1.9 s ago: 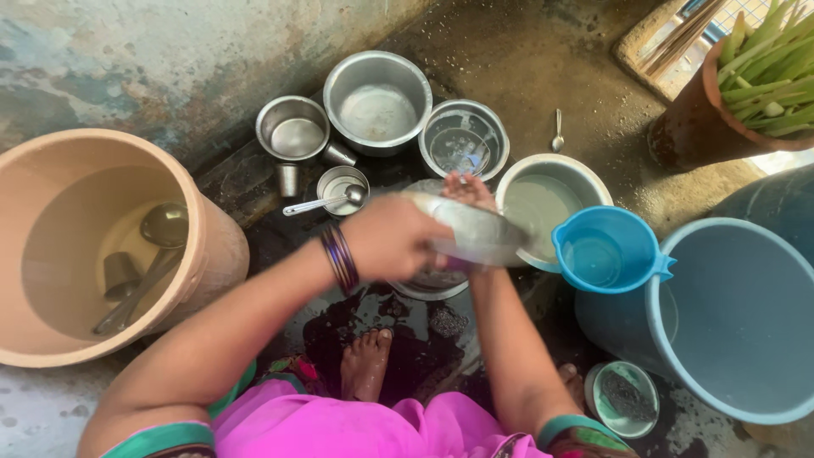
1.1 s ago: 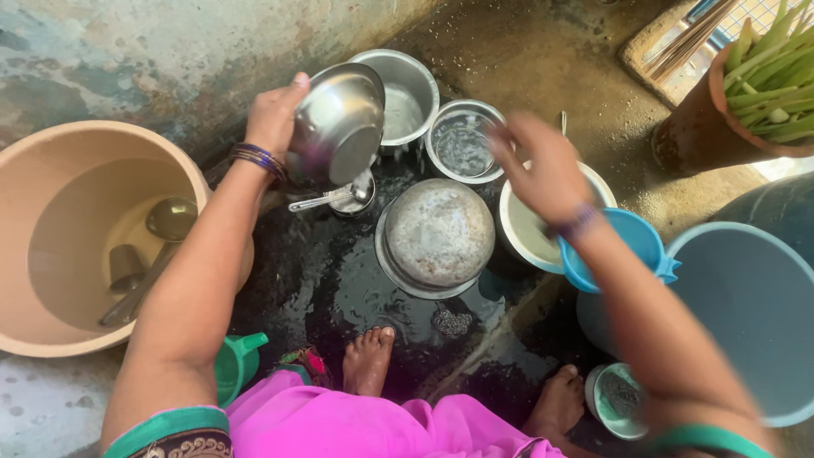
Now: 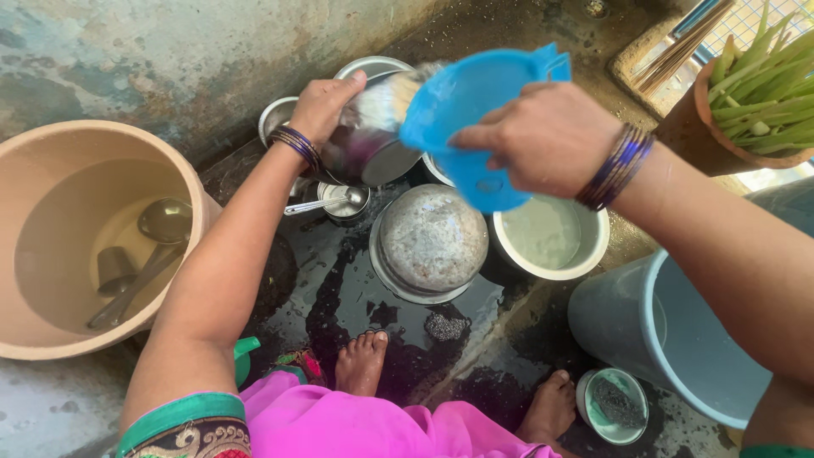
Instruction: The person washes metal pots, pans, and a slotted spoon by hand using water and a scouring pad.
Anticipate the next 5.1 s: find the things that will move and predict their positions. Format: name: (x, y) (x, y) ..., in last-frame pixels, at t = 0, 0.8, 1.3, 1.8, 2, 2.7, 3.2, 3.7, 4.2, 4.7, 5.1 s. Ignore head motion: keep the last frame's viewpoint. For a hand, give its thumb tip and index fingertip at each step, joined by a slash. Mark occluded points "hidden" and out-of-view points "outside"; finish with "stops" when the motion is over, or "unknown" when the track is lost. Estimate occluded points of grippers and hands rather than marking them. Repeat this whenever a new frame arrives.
wide steel bowl: (375, 130) (387, 149) (391, 152) (401, 169) (401, 175) (437, 246) (443, 220) (431, 244) (441, 233) (429, 186) (427, 202)
blue plastic mug: (483, 125) (504, 130) (607, 194) (622, 221) (609, 252) (607, 260) stops
left hand: (359, 76)/(360, 107) (328, 94)/(348, 108) (325, 99)/(349, 109) (338, 120)/(360, 127) (338, 131)/(361, 142) (442, 205)/(428, 229) (398, 180)/(405, 198) (433, 208)/(436, 207) (417, 200)/(418, 211) (336, 152)/(369, 156) (359, 172)/(392, 182)
right hand: (495, 162)/(455, 140) (533, 169)/(474, 149) (610, 230)/(570, 195) (612, 256)/(625, 238) (596, 283)/(597, 276) (438, 226)/(435, 194) (498, 166)/(494, 159) (439, 206)/(442, 184) (472, 178)/(471, 162) (511, 199)/(528, 164) (472, 175)/(473, 140)

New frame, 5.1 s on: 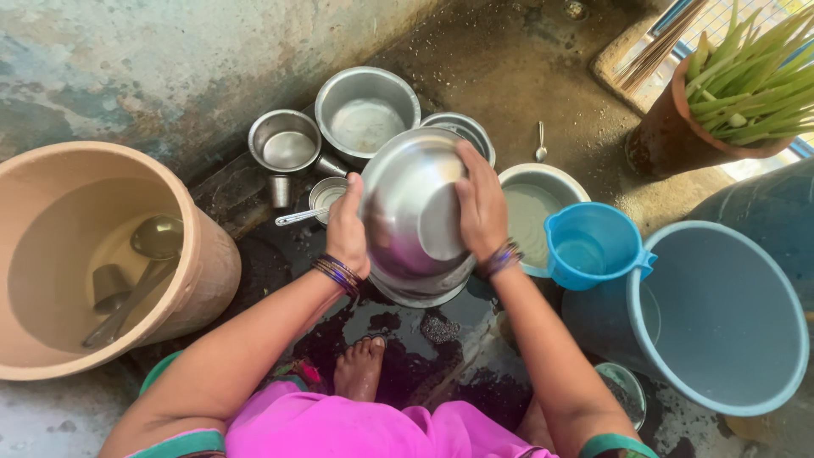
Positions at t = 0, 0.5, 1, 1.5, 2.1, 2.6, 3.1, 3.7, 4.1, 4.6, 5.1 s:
wide steel bowl: (417, 204) (416, 204) (426, 246) (428, 248) (415, 190) (414, 207) (419, 254) (396, 179) (392, 192) (404, 202) (383, 188)
blue plastic mug: (594, 244) (594, 244) (594, 244) (594, 244) (594, 244) (594, 244) (594, 244) (594, 244) (583, 261) (507, 250) (605, 249)
left hand: (350, 178)/(382, 186) (332, 179)/(365, 181) (396, 207)/(395, 216) (413, 222)/(413, 230) (325, 168)/(351, 179) (333, 179)/(370, 188) (408, 213)/(399, 235) (302, 164)/(328, 163) (307, 171)/(334, 171) (325, 175)/(349, 180) (304, 155)/(334, 160)
right hand: (460, 175)/(459, 142) (476, 204)/(483, 166) (456, 193)/(454, 198) (447, 204)/(458, 209) (449, 235)/(475, 193) (420, 243)/(450, 199) (442, 212)/(444, 216) (495, 292)/(494, 257) (598, 282)/(588, 272) (535, 276)/(502, 266) (636, 283)/(611, 257)

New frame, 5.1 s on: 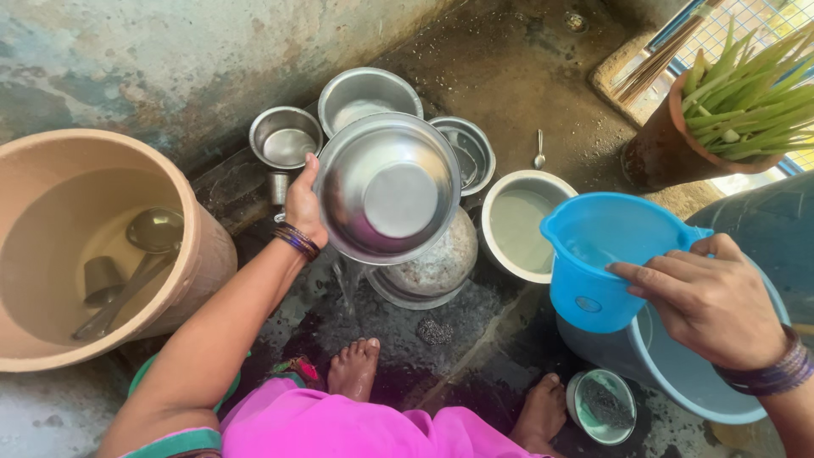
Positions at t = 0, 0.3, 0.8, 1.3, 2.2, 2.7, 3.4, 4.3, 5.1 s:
wide steel bowl: (387, 188) (402, 200) (421, 200) (428, 203) (447, 207) (412, 208) (408, 221) (399, 225) (403, 178)
blue plastic mug: (610, 257) (578, 245) (547, 262) (601, 256) (594, 256) stops
left hand: (309, 152)/(338, 159) (362, 177)/(371, 186) (401, 264)/(424, 255) (409, 268)/(427, 255) (414, 278)/(441, 246) (376, 230)/(373, 205) (366, 218)/(367, 197) (353, 231)/(357, 223) (364, 209)/(390, 151)
right hand: (636, 291)/(612, 265) (601, 275)/(566, 253) (576, 296)/(523, 272) (608, 292)/(600, 286) (470, 263)/(461, 255) (441, 254)/(427, 239) (440, 269)/(427, 254) (501, 245)/(506, 225) (546, 273)/(555, 232)

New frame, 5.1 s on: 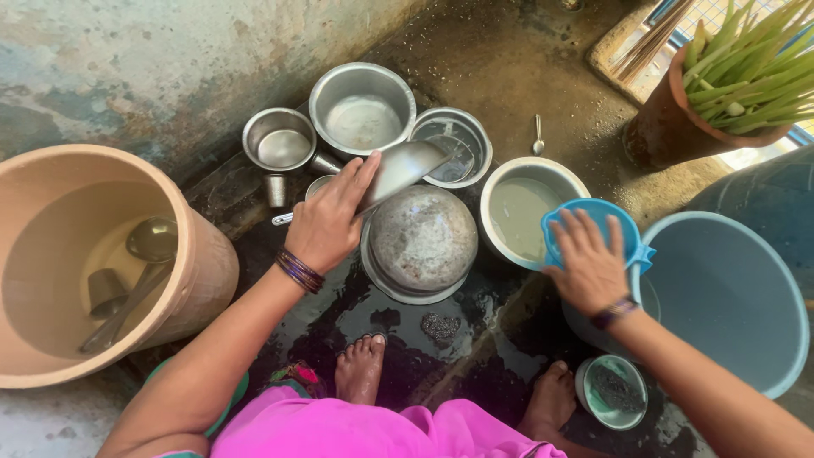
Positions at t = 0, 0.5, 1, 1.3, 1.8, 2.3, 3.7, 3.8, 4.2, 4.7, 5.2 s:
wide steel bowl: (392, 176) (398, 198) (408, 207) (396, 191) (401, 219) (402, 209) (406, 207) (409, 180) (414, 187) (416, 198) (386, 236)
blue plastic mug: (593, 238) (582, 264) (548, 230) (614, 250) (554, 247) (626, 232) (588, 254) stops
left hand: (355, 209)/(375, 149) (371, 211)/(402, 177) (390, 215)/(415, 181) (352, 213)/(351, 171) (354, 239)/(360, 224) (360, 233)/(363, 216) (362, 223)/(365, 204) (381, 228)/(383, 216) (384, 231)/(386, 217) (365, 234)/(366, 218) (398, 252)/(406, 211)
right hand: (547, 264)/(554, 221) (593, 296)/(543, 264) (587, 288)/(507, 253) (635, 291)/(564, 255) (583, 308)/(515, 275) (617, 273)/(608, 254) (445, 251)/(435, 237) (415, 251)/(396, 235) (413, 264)/(397, 242) (414, 272)/(396, 255) (430, 286)/(423, 280)

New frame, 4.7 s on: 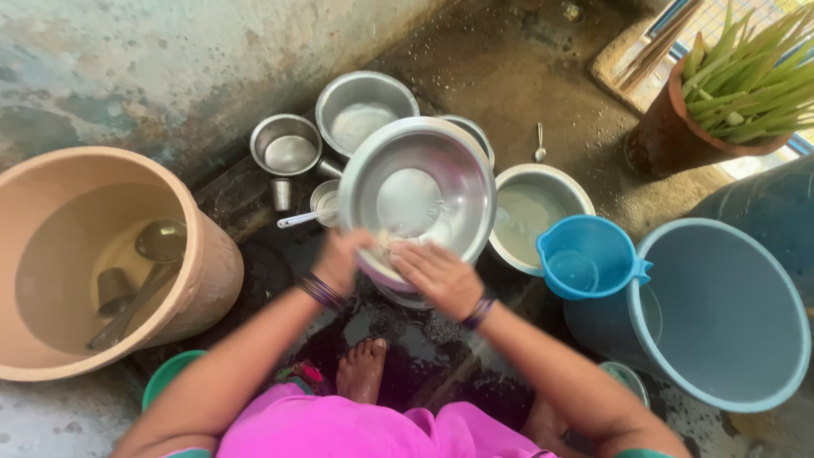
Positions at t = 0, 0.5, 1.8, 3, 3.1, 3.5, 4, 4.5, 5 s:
wide steel bowl: (417, 201) (388, 239) (383, 213) (90, 267) (88, 276) (108, 277) (120, 256) (131, 254) (135, 258)
left hand: (367, 236)/(368, 221) (399, 254)/(407, 214) (323, 182)/(368, 189) outside/(26, 230) (55, 221)/(73, 229) (186, 276)/(180, 281) (181, 265)/(179, 246) (169, 257)/(172, 249) (175, 252)/(176, 243)
right hand: (415, 273)/(397, 257) (431, 287)/(424, 281) (370, 253)/(367, 220) (457, 278)/(454, 266) (452, 284)/(447, 273) (467, 313)/(460, 300) (597, 388)/(596, 376) (597, 377)/(601, 364) (587, 385)/(589, 378)

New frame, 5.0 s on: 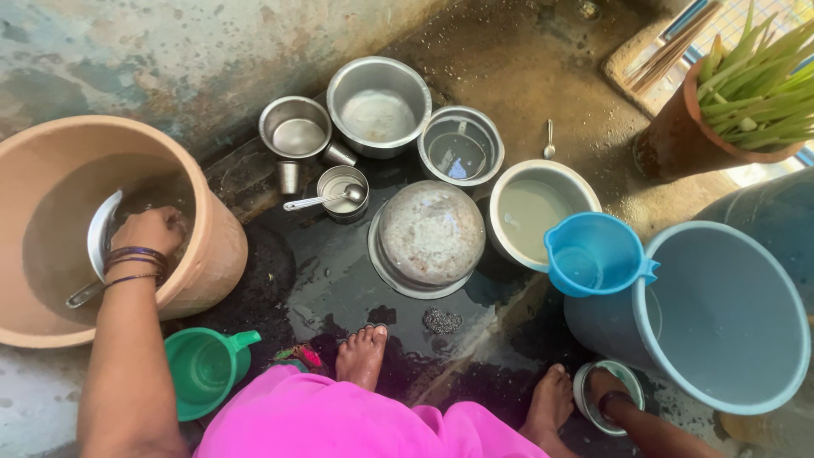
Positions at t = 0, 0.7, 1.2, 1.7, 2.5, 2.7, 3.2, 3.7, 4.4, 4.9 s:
small steel pot: (295, 129) (295, 129) (295, 129) (295, 129) (301, 122) (301, 142) (298, 196) (305, 228) (331, 252) (331, 252)
small steel ladle: (324, 198) (324, 198) (324, 198) (324, 198) (324, 198) (324, 198) (324, 198) (324, 198) (324, 198) (348, 183)
small steel tumbler: (289, 177) (289, 177) (289, 177) (289, 177) (277, 199) (275, 204) (268, 217) (260, 262) (265, 257) (265, 257)
left hand: (180, 224)/(182, 215) (170, 213)/(174, 212) (166, 205)/(163, 204) (247, 147)/(249, 147) (315, 179)/(313, 153) (319, 187)/(321, 170) (313, 230)/(313, 225) (302, 255)/(306, 250) (356, 224)/(354, 199) (346, 204)/(345, 184)
right hand: (587, 375)/(588, 369) (473, 208)/(443, 193) (442, 234)/(444, 218) (461, 211)/(450, 222) (456, 219)/(450, 228) (455, 218)/(449, 227) (455, 218)/(449, 228) (454, 217)/(449, 227) (454, 221)/(448, 228) (451, 224)/(446, 229)

